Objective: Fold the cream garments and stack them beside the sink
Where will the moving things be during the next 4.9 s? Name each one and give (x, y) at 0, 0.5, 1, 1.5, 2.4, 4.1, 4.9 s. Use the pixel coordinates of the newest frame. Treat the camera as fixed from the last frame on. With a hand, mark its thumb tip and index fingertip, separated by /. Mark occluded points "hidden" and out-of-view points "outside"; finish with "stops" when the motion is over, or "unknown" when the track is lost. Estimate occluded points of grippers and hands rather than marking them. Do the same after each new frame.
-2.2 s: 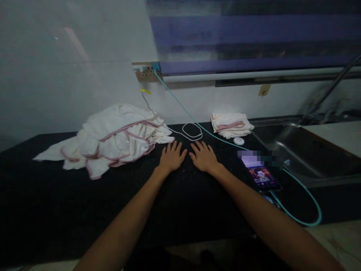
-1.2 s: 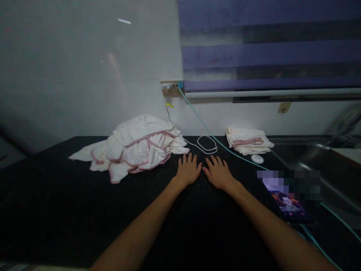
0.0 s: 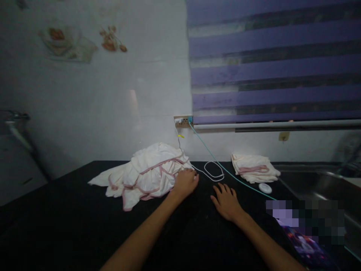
cream long-sleeved shirt with pink trim: (152, 170) (157, 175) (168, 200) (184, 239) (194, 221) (192, 231) (200, 231)
left hand: (198, 173)/(196, 174) (164, 154)/(163, 151) unknown
right hand: (212, 196)/(214, 187) (212, 196)/(214, 187) (212, 196)/(214, 187) (217, 198)/(215, 186) (228, 175)/(225, 181) (256, 171)/(253, 165) (233, 187)/(235, 187)

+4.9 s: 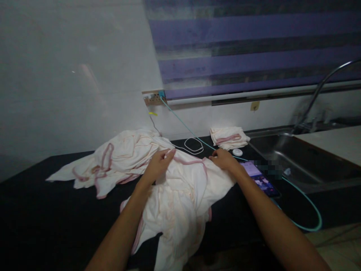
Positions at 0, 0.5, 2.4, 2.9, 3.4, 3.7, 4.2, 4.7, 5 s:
cream long-sleeved shirt with pink trim: (180, 197) (181, 196) (182, 208) (182, 203) (182, 201) (184, 204) (185, 206) (186, 209) (191, 217)
right hand: (210, 157)/(211, 157) (218, 145)/(214, 141) (202, 164)/(203, 158) (211, 159)/(212, 158) (207, 156)/(208, 148) (198, 165)/(198, 162) (194, 170)/(193, 162) (197, 181)/(194, 166) (197, 171)/(199, 168)

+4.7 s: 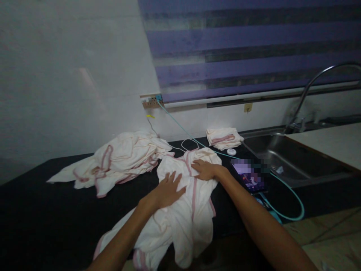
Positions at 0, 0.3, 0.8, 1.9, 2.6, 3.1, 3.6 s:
cream long-sleeved shirt with pink trim: (182, 207) (187, 214) (188, 205) (190, 204) (186, 206) (193, 203) (196, 203)
left hand: (185, 187)/(183, 176) (185, 196)/(180, 189) (196, 167)/(190, 159) (196, 167)/(190, 159) (186, 170)/(190, 159) (197, 168)/(191, 159) (197, 167)/(191, 158)
right hand: (193, 180)/(190, 167) (192, 171)/(194, 168) (205, 161)/(200, 157) (217, 170)/(214, 157) unknown

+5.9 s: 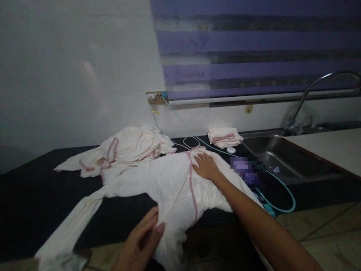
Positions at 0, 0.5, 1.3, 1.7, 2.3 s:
cream long-sleeved shirt with pink trim: (183, 192) (189, 197) (186, 198) (189, 201) (191, 199)
right hand: (193, 165)/(195, 157) (194, 165)/(194, 158) (194, 164)/(193, 158) (194, 165)/(193, 158) (219, 167)/(216, 164)

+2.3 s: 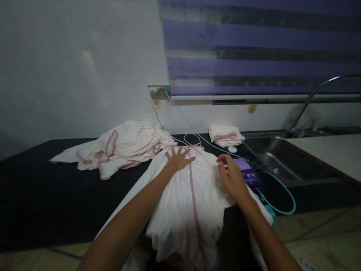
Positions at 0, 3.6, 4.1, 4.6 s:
cream long-sleeved shirt with pink trim: (191, 197) (201, 189) (199, 191) (200, 193)
left hand: (195, 160)/(189, 150) (220, 151)/(207, 140) stops
right hand: (221, 166)/(217, 164) (337, 148)/(336, 149) (304, 163)/(311, 167) (305, 163)/(308, 161)

